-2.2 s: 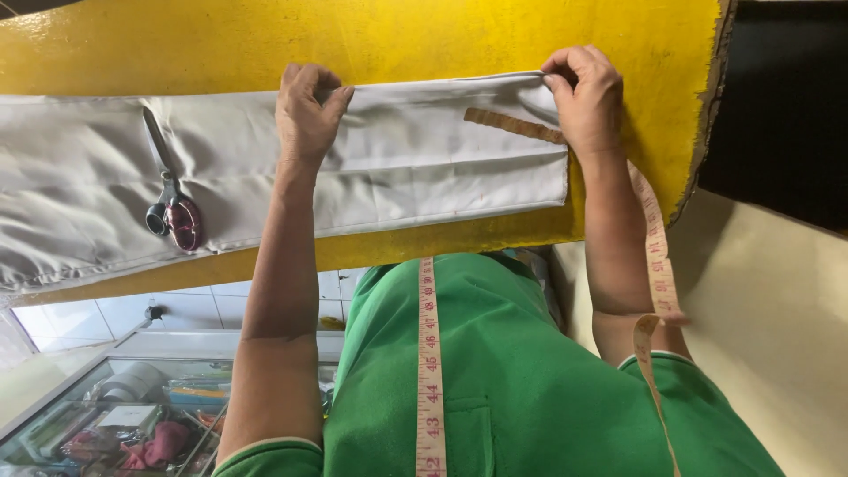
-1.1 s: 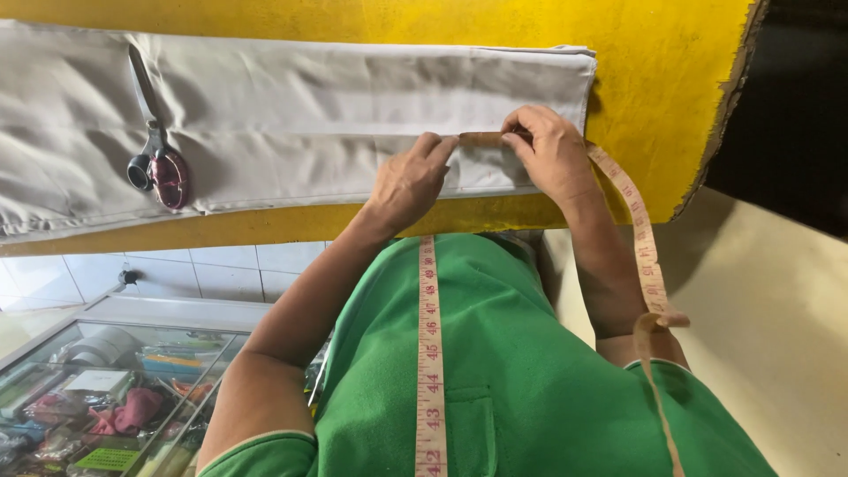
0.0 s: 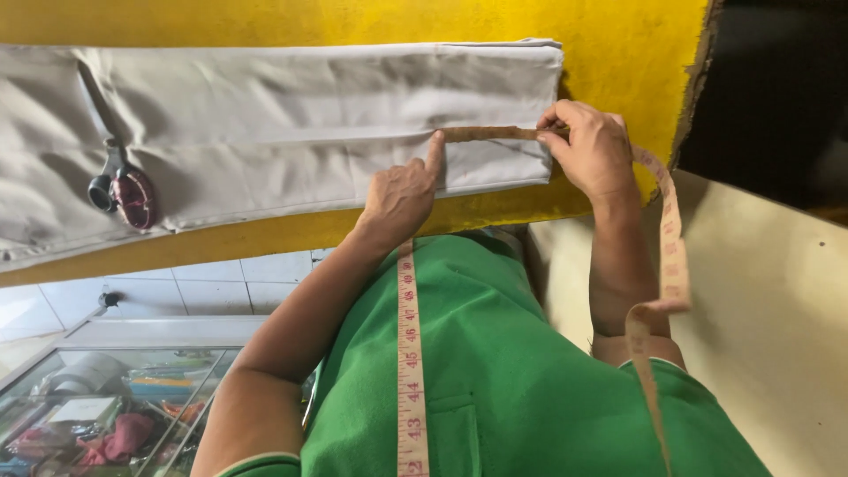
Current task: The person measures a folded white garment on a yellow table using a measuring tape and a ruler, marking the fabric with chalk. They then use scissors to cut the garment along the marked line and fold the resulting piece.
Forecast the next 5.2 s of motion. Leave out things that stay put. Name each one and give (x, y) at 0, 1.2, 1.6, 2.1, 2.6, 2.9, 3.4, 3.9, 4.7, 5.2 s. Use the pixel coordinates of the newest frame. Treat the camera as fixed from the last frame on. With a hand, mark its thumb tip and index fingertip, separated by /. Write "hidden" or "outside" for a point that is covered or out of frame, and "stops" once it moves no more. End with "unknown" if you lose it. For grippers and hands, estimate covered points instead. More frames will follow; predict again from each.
pink measuring tape: (666, 192) (678, 192) (668, 164) (660, 174) (664, 172) (667, 166) (663, 175) (664, 174) (653, 129) (648, 136)
left hand: (415, 184)/(435, 137) (419, 170)/(428, 117) (425, 137)/(430, 82) (417, 132)/(429, 71) (414, 126)/(431, 72) (405, 122)/(432, 68) (406, 119)/(434, 65) (416, 119)/(434, 63) (419, 118)/(435, 64) (401, 81)/(410, 43)
right hand: (539, 140)/(543, 129) (569, 116)/(566, 108) (568, 68)/(568, 66) (569, 59)/(570, 61) (568, 58)/(569, 59) (569, 58)/(568, 60) (569, 58)/(568, 59) (569, 57)/(567, 59) (449, 66)/(446, 43) (450, 63)/(440, 51)

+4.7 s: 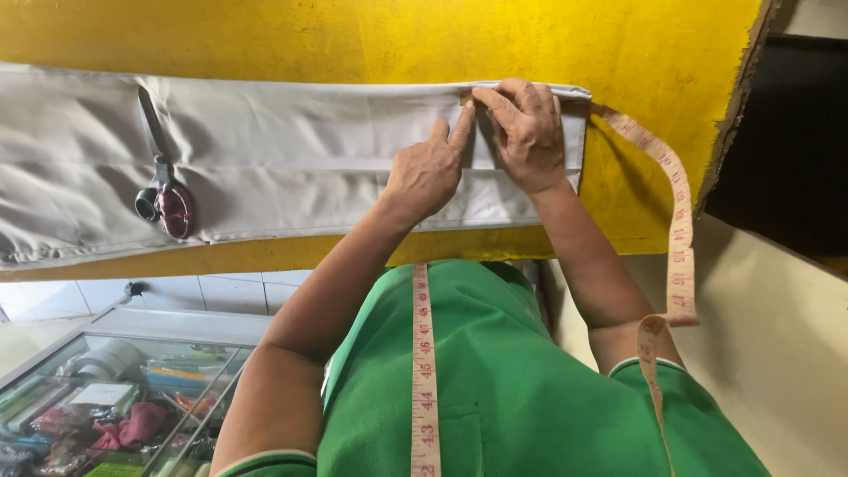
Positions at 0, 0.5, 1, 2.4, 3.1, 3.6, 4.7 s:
pink measuring tape: (678, 183) (730, 257) (777, 279) (758, 274) (768, 286) (780, 298) outside
left hand: (447, 152)/(467, 103) (434, 122)/(446, 87) (455, 107)/(457, 94) (459, 90)/(455, 93) (465, 92)/(455, 93) (465, 95)/(457, 97) (486, 82)/(481, 82)
right hand: (481, 109)/(480, 88) (482, 106)/(474, 95) (491, 104)/(477, 98) (495, 107)/(478, 100) (485, 109)/(479, 100) (522, 119)/(512, 105) (520, 112)/(506, 95)

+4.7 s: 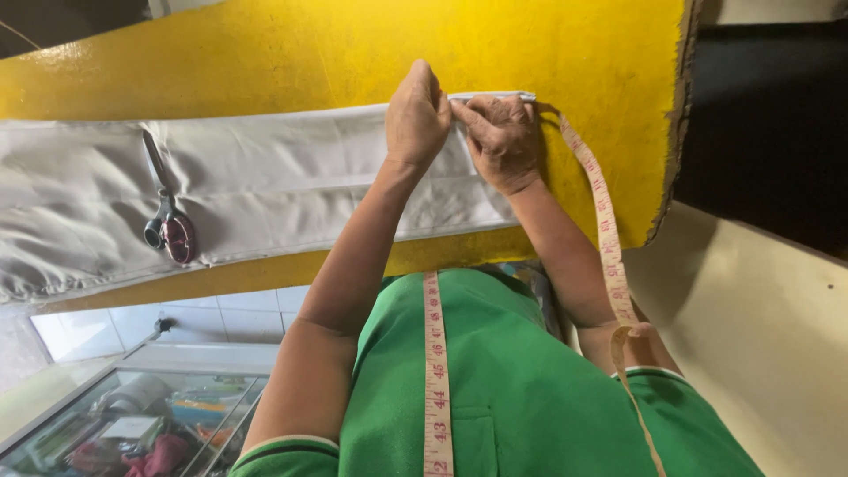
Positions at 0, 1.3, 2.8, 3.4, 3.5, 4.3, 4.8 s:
pink measuring tape: (599, 188) (387, 326) outside stops
left hand: (438, 94)/(431, 93) (345, 195)/(335, 197) (345, 205)/(337, 203) (272, 174)/(266, 165) (276, 172)/(269, 164) (366, 170)/(358, 167) (380, 167)/(372, 168)
right hand: (468, 117)/(451, 102) (470, 130)/(466, 117) (423, 225)/(423, 176) (482, 208)/(510, 172) (455, 200)/(476, 163) (598, 91)/(618, 59) outside

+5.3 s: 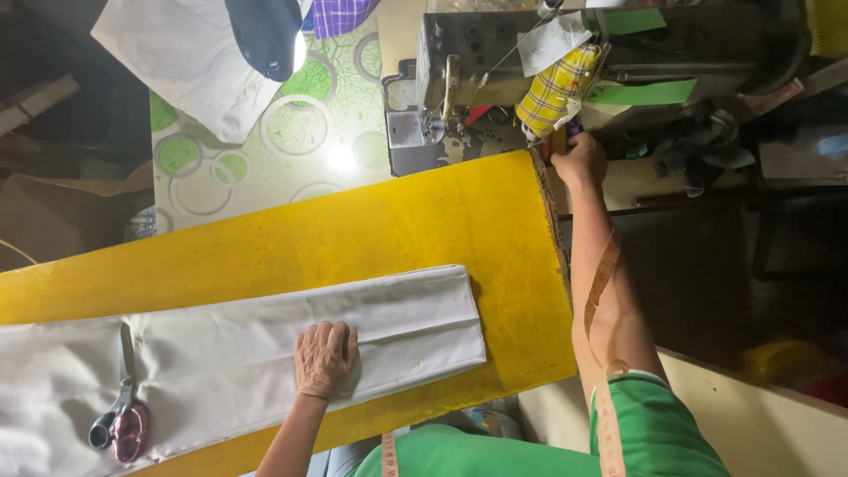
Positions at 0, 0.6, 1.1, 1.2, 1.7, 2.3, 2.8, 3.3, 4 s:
yellow ruler: hidden (571, 126) (580, 186) (583, 194) (564, 298) (409, 304) (395, 327) (379, 342) (398, 353)
left hand: (352, 334)/(343, 336) (356, 334)/(343, 337) (357, 338)/(343, 339) (355, 338)/(342, 340) (355, 349)/(348, 345) (426, 426)/(419, 424) (424, 433)/(412, 444) (405, 446)/(398, 455) (425, 445)/(416, 455)
right hand: (551, 154)/(567, 147) (576, 132)/(575, 143) (605, 228)/(597, 245) (613, 252)/(607, 269) (529, 415)/(532, 417) (435, 428)/(434, 422) (392, 358)/(383, 321) (388, 376)/(382, 353) (396, 355)/(385, 329)

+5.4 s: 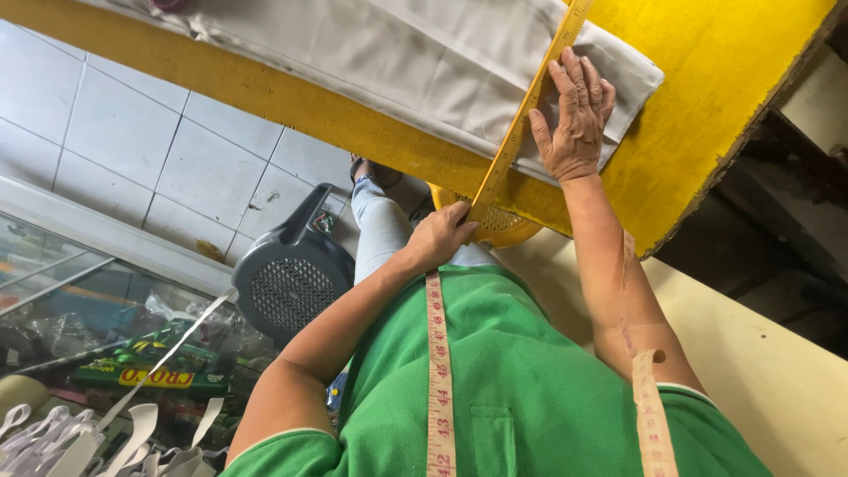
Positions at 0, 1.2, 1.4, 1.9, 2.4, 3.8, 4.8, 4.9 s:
left hand: (476, 225)/(461, 226) (472, 224)/(458, 224) (472, 224)/(459, 223) (473, 223)/(457, 223) (472, 213)/(455, 206) (510, 110)/(505, 116) (530, 70)/(526, 76) (532, 69)/(530, 73)

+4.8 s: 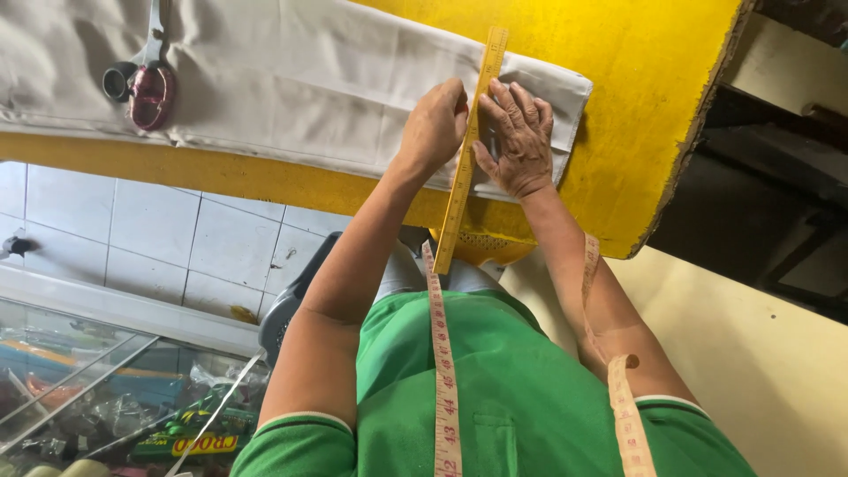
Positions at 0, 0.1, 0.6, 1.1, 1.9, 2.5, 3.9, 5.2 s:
yellow ruler: (468, 151) (467, 153) (469, 154) (470, 154) (470, 155) (468, 156) (511, 160) (498, 164)
left hand: (460, 106)/(458, 113) (463, 104)/(461, 109) (469, 85)/(467, 88) (469, 86)/(468, 89) (472, 65)/(473, 67) (475, 46)/(476, 51) (473, 281)/(469, 275) (475, 282)/(468, 274)
right hand: (472, 141)/(480, 96) (473, 141)/(481, 96) (474, 140)/(482, 96) (475, 139)/(482, 96) (475, 140)/(483, 97) (475, 140)/(482, 98) (513, 149)/(525, 112) (501, 151)/(510, 110)

